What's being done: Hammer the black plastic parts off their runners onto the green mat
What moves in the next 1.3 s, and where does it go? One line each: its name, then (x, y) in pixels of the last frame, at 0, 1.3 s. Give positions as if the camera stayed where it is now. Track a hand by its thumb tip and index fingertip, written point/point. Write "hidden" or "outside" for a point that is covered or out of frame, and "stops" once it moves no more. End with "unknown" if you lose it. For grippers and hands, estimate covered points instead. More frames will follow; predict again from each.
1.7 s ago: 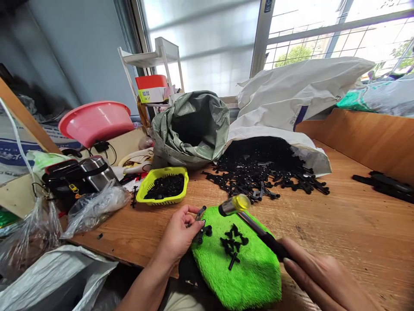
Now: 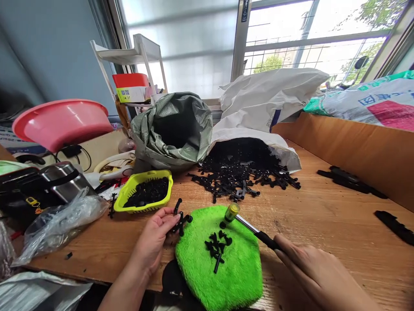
mallet with black handle and yellow tip: (258, 233) (267, 234)
black plastic runner with parts: (180, 219) (216, 213)
left hand: (184, 215)/(178, 211) (221, 213)/(209, 202)
right hand: (284, 249)/(275, 252) (291, 258)/(274, 247)

